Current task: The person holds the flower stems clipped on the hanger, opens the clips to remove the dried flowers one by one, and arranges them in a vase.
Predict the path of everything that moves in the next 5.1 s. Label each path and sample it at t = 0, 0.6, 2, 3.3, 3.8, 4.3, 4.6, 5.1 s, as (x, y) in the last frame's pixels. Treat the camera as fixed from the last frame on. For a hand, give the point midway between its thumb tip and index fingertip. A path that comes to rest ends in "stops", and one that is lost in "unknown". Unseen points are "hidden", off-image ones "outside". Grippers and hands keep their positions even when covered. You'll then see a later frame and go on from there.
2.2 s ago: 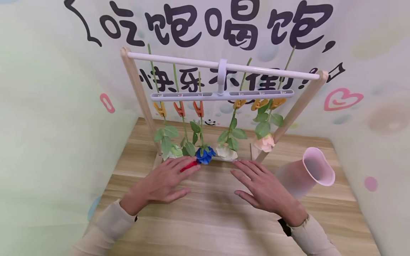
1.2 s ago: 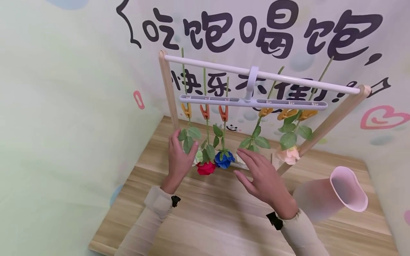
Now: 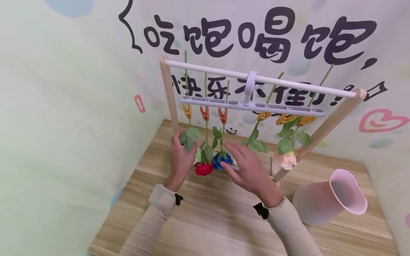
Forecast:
pale green rose: (192, 140) (190, 141) (187, 143) (186, 146) (185, 147) (185, 151) (184, 161) (185, 171)
left hand: (188, 137) (189, 138) (188, 142) (186, 144) (186, 144) (187, 150) (186, 160) (186, 172)
right hand: (222, 153) (213, 145) (186, 117) (182, 113) stops

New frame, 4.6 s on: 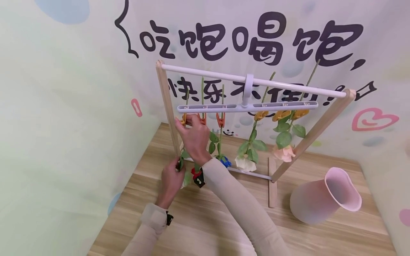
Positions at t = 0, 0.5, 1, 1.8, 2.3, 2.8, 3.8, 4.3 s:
pale green rose: (181, 164) (183, 173) (184, 176) (184, 179) (184, 181) (188, 183) (194, 187) (197, 189)
left hand: (184, 162) (184, 174) (184, 178) (184, 182) (182, 185) (186, 188) (188, 191) (189, 193)
right hand: (180, 119) (178, 118) (176, 117) (184, 134) (202, 148) (223, 158) (234, 170) (227, 176)

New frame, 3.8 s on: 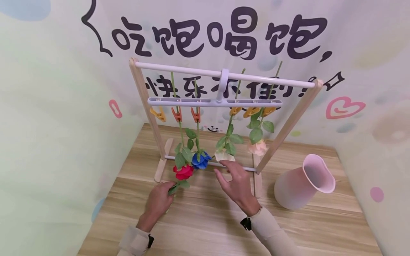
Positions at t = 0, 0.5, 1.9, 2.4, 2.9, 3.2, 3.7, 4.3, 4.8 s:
pale green rose: (180, 185) (183, 187) (191, 192) (191, 192) (191, 192) (191, 191) (193, 189) (199, 185) (203, 180)
left hand: (174, 189) (175, 191) (182, 194) (182, 194) (181, 193) (184, 190) (182, 185) (182, 178) (171, 167)
right hand: (217, 165) (211, 172) (195, 187) (197, 190) (197, 191) (198, 191) (203, 190) (209, 186) (214, 183)

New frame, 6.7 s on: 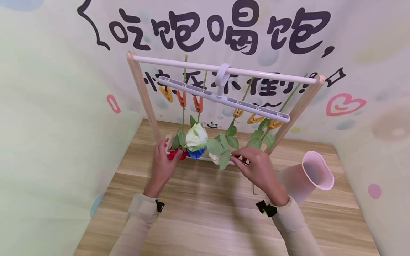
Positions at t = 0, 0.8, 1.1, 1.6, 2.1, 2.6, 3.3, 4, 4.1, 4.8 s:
pale green rose: (221, 148) (234, 133) (242, 127) (262, 116) (282, 105) (305, 90) (320, 97) (317, 116) (316, 118) (312, 129)
left hand: (174, 144) (178, 140) (179, 139) (180, 138) stops
right hand: (230, 158) (247, 146) (253, 141) (268, 131) (285, 119) (305, 106) (317, 113) (313, 128) (313, 131) (309, 147)

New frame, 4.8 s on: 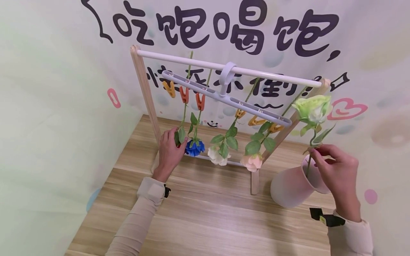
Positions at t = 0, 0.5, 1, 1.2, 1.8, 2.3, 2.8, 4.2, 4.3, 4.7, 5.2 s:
pale green rose: (315, 132) (312, 136) (312, 140) (312, 142) (311, 146) (312, 148) (311, 149) (307, 153) stops
left hand: (182, 133) (181, 133) (180, 134) (180, 134) (179, 135) (177, 139) (178, 141) stops
right hand: (310, 150) (308, 155) (308, 161) (307, 163) (305, 166) (306, 170) (307, 172) (324, 138) (320, 136) (295, 127) (255, 121)

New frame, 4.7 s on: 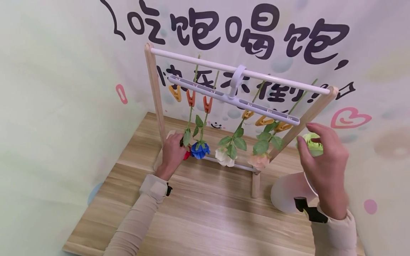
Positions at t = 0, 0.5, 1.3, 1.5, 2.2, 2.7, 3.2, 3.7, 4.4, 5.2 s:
right hand: (302, 131) (263, 124) (218, 118) (211, 116) (198, 112) (192, 106) (191, 102) stops

